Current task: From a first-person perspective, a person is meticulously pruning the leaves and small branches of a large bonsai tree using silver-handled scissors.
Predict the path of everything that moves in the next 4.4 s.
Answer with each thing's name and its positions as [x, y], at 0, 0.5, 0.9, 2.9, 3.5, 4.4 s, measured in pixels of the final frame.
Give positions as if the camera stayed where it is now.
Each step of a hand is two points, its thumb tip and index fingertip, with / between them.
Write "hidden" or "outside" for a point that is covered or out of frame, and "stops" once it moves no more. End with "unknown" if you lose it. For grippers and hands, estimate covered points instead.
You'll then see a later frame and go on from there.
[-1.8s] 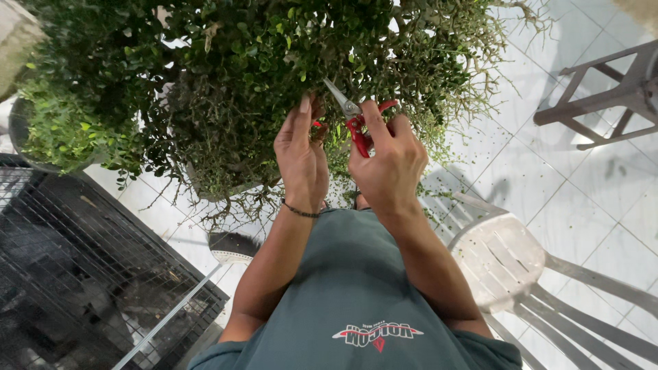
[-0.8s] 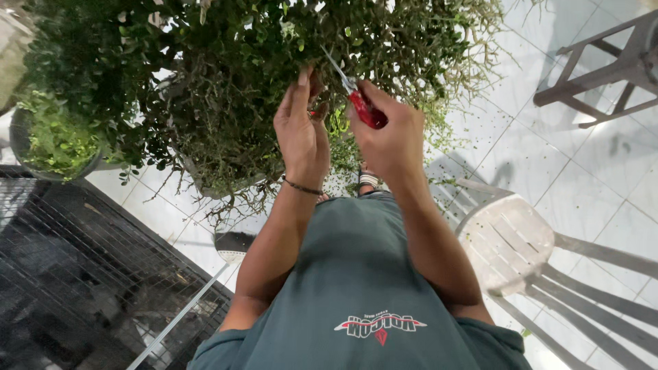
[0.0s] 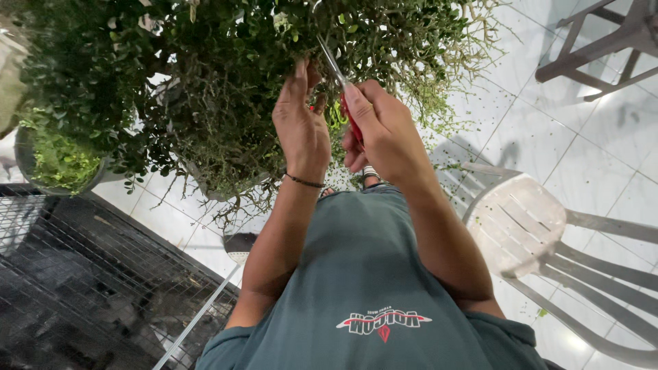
red-handled pruning scissors: [345, 87] [339, 89] [335, 80] [467, 94] [373, 63] [388, 57]
right hand: [348, 96]/[344, 120] [342, 96]/[341, 122] [336, 91]/[332, 108] [464, 106]/[461, 87] [370, 83]/[382, 46] [386, 72]/[395, 42]

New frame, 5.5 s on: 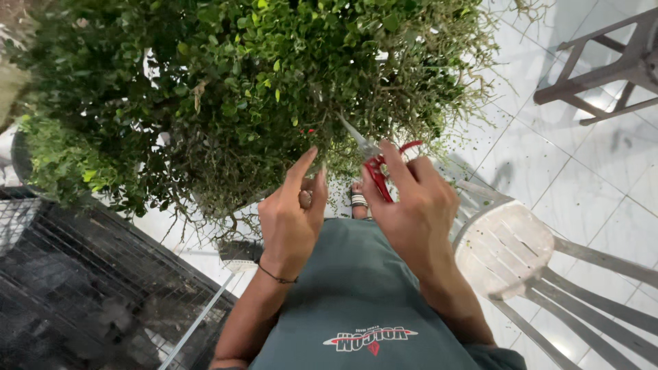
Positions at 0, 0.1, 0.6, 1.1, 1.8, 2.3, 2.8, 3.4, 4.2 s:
red-handled pruning scissors: [373, 157] [389, 161] [393, 148] [386, 140] [387, 136] [380, 132] [382, 132] [382, 130] [373, 148]
left hand: [325, 182]/[315, 155] [327, 177]/[321, 153] [354, 128]/[355, 113] [349, 124]/[354, 111] [345, 129]/[349, 111] stops
right hand: [368, 173]/[382, 149] [381, 181]/[398, 154] [384, 165]/[401, 137] [381, 155]/[394, 131] [389, 148]/[400, 121] [374, 148]/[389, 120] [385, 146]/[396, 119] [395, 143]/[393, 114] [375, 166]/[368, 149]

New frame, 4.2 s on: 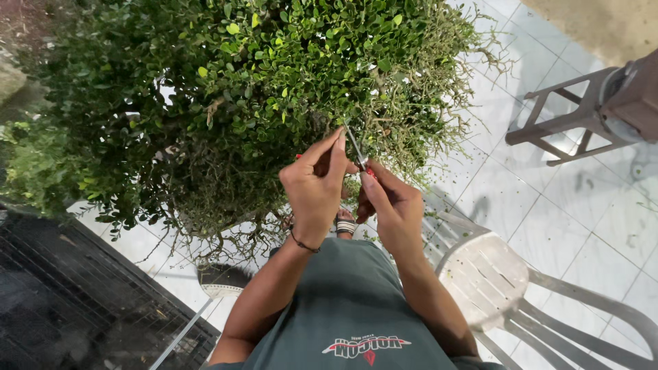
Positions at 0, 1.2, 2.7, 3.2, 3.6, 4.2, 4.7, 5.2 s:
red-handled pruning scissors: [366, 170] [363, 167] [340, 171] [338, 180] [330, 176] [335, 179] [329, 175] [335, 173]
left hand: [341, 150]/[345, 133] [339, 150]/[339, 136] [298, 151]/[303, 139] [284, 155]/[302, 141] [278, 149]/[302, 139] [281, 150]/[303, 140] [283, 156]/[301, 139] [286, 155]/[303, 137]
right hand: [367, 185]/[361, 171] [368, 181]/[358, 168] [333, 189]/[347, 162] [333, 195]/[348, 169] [326, 191]/[340, 164] [328, 197]/[339, 173] [324, 195]/[334, 172] [329, 193]/[341, 170]

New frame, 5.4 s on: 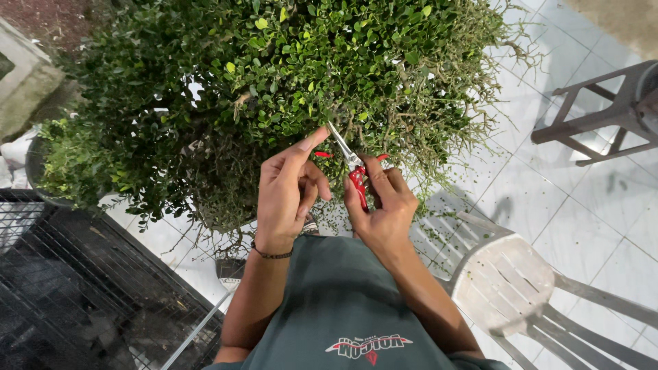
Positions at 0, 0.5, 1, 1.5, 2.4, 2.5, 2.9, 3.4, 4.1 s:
left hand: [310, 152]/[326, 132] [311, 152]/[325, 131] [310, 152]/[324, 131] [311, 152]/[324, 132] [310, 151]/[324, 132] [309, 152]/[320, 133] [319, 145]/[315, 126] [321, 141]/[314, 123] [313, 128]/[319, 124]
right hand: [348, 186]/[362, 161] [345, 185]/[359, 161] [354, 184]/[370, 161] [353, 181]/[366, 157] [352, 174]/[364, 154] [356, 175]/[369, 154] [351, 181]/[364, 156] [353, 181]/[363, 158] [350, 174]/[364, 147]

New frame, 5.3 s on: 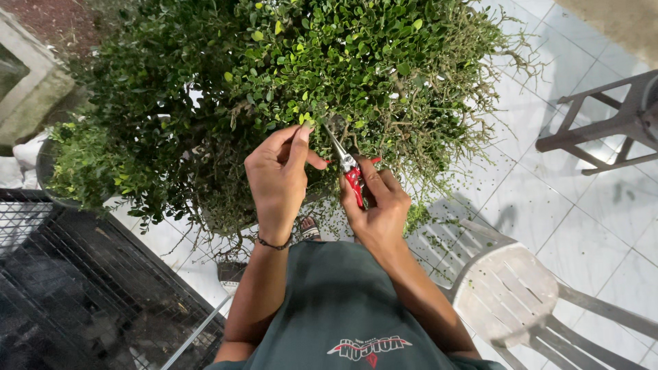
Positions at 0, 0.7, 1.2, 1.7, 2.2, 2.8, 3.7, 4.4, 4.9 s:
red-handled pruning scissors: [351, 169] [349, 175] [339, 183] [330, 179] [329, 181] [335, 178] [334, 172] stops
left hand: [306, 139]/[313, 134] [305, 139]/[313, 132] [300, 143]/[309, 135] [301, 143]/[309, 136] [292, 150]/[295, 140] [297, 141]/[305, 121] [295, 140]/[302, 121] [292, 144]/[303, 129] [298, 146]/[304, 130]
right hand: [343, 189]/[356, 166] [344, 193]/[348, 173] [347, 198]/[331, 195] [338, 186]/[318, 193] [339, 191]/[317, 199] [358, 161]/[327, 223] [363, 163]/[321, 204] [361, 167]/[318, 193] [361, 169]/[322, 188]

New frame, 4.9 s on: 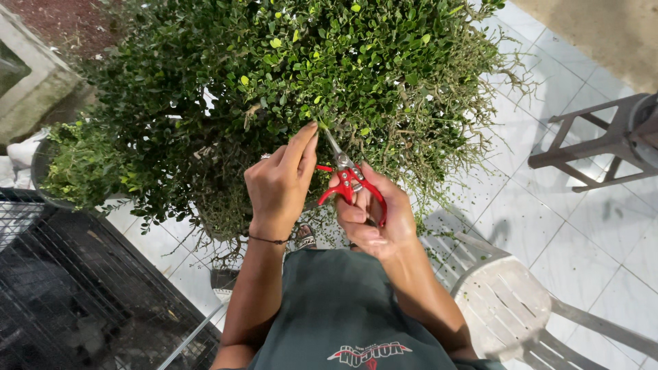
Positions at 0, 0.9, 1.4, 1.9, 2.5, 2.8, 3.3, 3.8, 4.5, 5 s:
red-handled pruning scissors: [347, 171] [353, 169] [356, 167] [355, 162] [351, 165] [349, 161] [346, 164] [348, 162] [352, 164] [361, 161]
left hand: [310, 148]/[317, 133] [312, 143]/[315, 135] [310, 144]/[309, 134] [309, 147]/[313, 138] [310, 145]/[306, 129] [305, 142]/[308, 133] [309, 142]/[310, 131] [307, 142]/[310, 132] [307, 146]/[308, 133] [323, 160]/[314, 127]
right hand: [371, 172]/[332, 189] [364, 170]/[350, 184] [366, 172]/[350, 179] [363, 168]/[352, 177] [355, 177]/[350, 171] [350, 174]/[346, 169] [343, 176]/[346, 172] [349, 177]/[346, 170] [350, 183]/[353, 170] [355, 182]/[367, 159]

